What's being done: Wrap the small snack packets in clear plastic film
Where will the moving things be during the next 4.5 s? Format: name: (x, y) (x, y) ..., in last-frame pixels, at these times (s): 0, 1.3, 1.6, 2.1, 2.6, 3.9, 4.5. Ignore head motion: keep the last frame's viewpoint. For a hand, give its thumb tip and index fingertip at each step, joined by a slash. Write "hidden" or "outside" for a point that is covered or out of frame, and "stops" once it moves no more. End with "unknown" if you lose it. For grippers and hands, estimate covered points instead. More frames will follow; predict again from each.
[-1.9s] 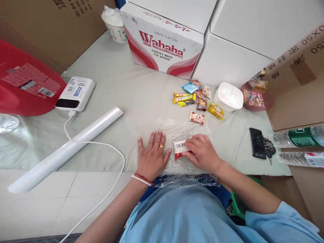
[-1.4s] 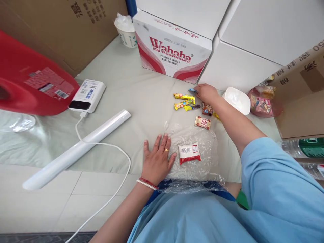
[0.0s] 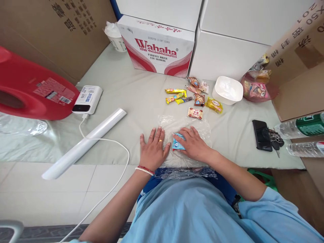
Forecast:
clear plastic film sheet: (183, 147) (182, 136) (181, 137) (183, 138) (182, 139) (175, 137) (174, 137)
left hand: (169, 143)/(166, 130) (156, 132)/(154, 135) (146, 135)/(148, 130) (182, 142)/(185, 136) (180, 142)/(181, 143) (163, 123)/(161, 127) (162, 126)/(159, 125)
right hand: (179, 149)/(174, 136) (204, 133)/(203, 134) (204, 128)/(202, 123) (184, 121)/(183, 120) (183, 140)/(182, 142) (181, 145)/(172, 146) (181, 145)/(172, 147)

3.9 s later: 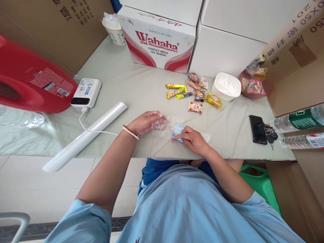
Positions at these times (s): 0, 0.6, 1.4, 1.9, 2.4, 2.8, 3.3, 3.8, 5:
clear plastic film sheet: (176, 130) (176, 130) (175, 131) (179, 132) (177, 132) (178, 133) (185, 134) (191, 135) (180, 129)
left hand: (166, 116)/(162, 120) (164, 119)/(160, 119) (163, 124)/(160, 121) (166, 114)/(158, 110) (159, 130)/(155, 122) (160, 129)/(160, 128) (177, 131)/(179, 131) (190, 145)/(187, 130) (181, 133)/(178, 127)
right hand: (182, 138)/(173, 139) (182, 138)/(173, 140) (182, 137)/(174, 128) (183, 139)/(172, 137) (182, 139)/(172, 133) (180, 143)/(172, 136) (186, 143)/(178, 135) (203, 126)/(204, 123) (184, 128)/(185, 130)

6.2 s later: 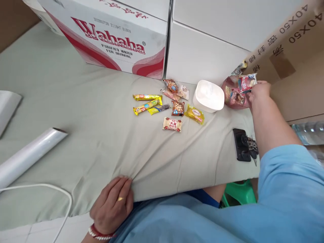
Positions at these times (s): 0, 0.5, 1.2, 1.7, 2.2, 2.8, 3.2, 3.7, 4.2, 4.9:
red and white snack packet: (247, 83) (230, 82) hidden hidden hidden hidden hidden hidden hidden hidden
clear plastic film sheet: (247, 83) (230, 82) hidden hidden hidden hidden hidden hidden hidden hidden
clear plastic film sheet: hidden hidden (217, 97) (174, 180) (158, 193) (178, 216) (153, 192) (121, 196) (143, 186) (157, 177)
left hand: (128, 184)/(134, 179) (125, 184)/(133, 179) (127, 187)/(135, 180) (159, 188)/(161, 163) (155, 177)/(164, 169) (175, 214)/(177, 190) (153, 202)/(162, 175) (122, 208)/(125, 197) (138, 191)/(134, 187) (161, 202)/(156, 203)

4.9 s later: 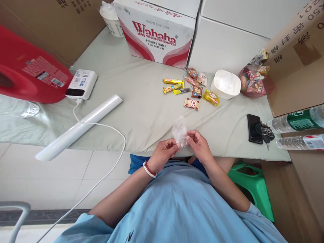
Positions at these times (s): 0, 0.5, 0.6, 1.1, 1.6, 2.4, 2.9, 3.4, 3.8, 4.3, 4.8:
clear plastic film sheet: (180, 132) (191, 136) (190, 137) (188, 146) (188, 150) (201, 144) (200, 145) (207, 144) (205, 144) (209, 143) (205, 147)
left hand: (183, 145)/(178, 150) (181, 144)/(177, 147) (179, 143)/(175, 146) (185, 142)/(181, 138) (186, 143)/(183, 146) (206, 157)/(201, 143) (191, 146)/(185, 148) (191, 147)/(187, 149) (196, 146)/(190, 149) (202, 156)/(194, 161) (189, 151)/(180, 154)
right hand: (187, 137)/(187, 135) (200, 134)/(200, 136) (206, 133)/(205, 135) (201, 140)/(200, 144) (193, 144)/(193, 142) (205, 137)/(201, 143) (214, 137)/(209, 141) (218, 136)/(213, 141) (215, 136)/(210, 141) (221, 135)/(216, 139) (225, 136)/(220, 141)

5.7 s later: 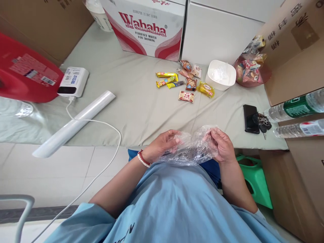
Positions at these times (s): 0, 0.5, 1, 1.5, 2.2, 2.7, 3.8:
clear plastic film sheet: (190, 147) (178, 136) (173, 132) (177, 131) (178, 132) (176, 134) (191, 127)
left hand: (178, 137)/(179, 135) (155, 130)/(148, 127) (151, 117)/(143, 115) (172, 145)/(175, 143) (190, 145)/(188, 137) (191, 135)/(190, 137) (188, 129)/(183, 131)
right hand: (213, 130)/(208, 134) (208, 129)/(205, 131) (203, 130)/(202, 132) (204, 128)/(204, 130) (206, 129)/(207, 128) (213, 126)/(209, 125) (197, 132)/(197, 135)

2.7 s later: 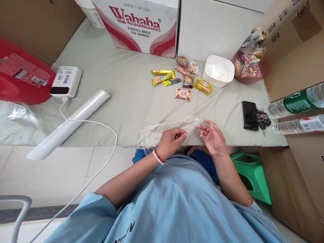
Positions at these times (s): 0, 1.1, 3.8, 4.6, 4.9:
clear plastic film sheet: (172, 133) (187, 126) (162, 117) (160, 118) (157, 117)
left hand: (187, 134)/(187, 136) (184, 128)/(179, 130) (134, 128)/(133, 135) (134, 131)/(139, 124) (136, 131)/(139, 124)
right hand: (210, 124)/(206, 123) (193, 131)/(193, 134) (231, 64)/(228, 62) (150, 84)/(148, 86) (114, 53)/(111, 49)

